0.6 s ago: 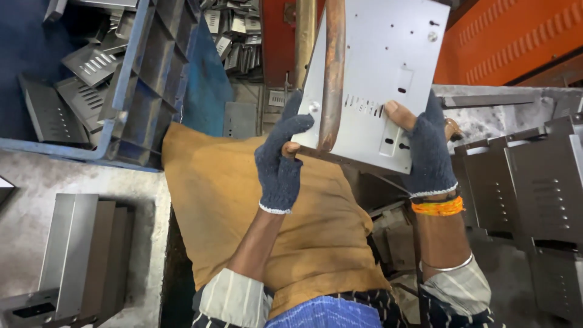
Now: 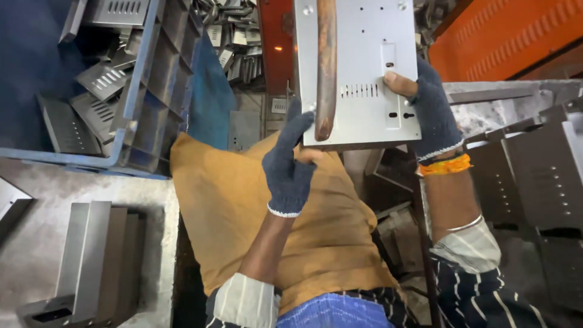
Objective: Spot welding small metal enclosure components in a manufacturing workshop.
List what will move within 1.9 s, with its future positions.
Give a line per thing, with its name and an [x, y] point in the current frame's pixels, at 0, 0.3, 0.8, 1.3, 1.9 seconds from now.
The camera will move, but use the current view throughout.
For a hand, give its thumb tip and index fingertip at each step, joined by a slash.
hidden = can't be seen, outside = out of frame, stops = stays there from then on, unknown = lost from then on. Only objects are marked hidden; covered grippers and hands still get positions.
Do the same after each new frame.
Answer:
grey sheet metal enclosure with vent slots: [358, 60] [347, 61] [337, 66] [310, 68] [313, 62]
left hand: [307, 147]/[305, 122] [326, 150]/[307, 119] [308, 155]/[277, 117] [268, 159]/[255, 128] [269, 143]/[260, 123]
right hand: [390, 82]/[384, 60] [380, 72]/[374, 51] [371, 81]/[367, 52] [341, 92]/[342, 61] [360, 82]/[351, 67]

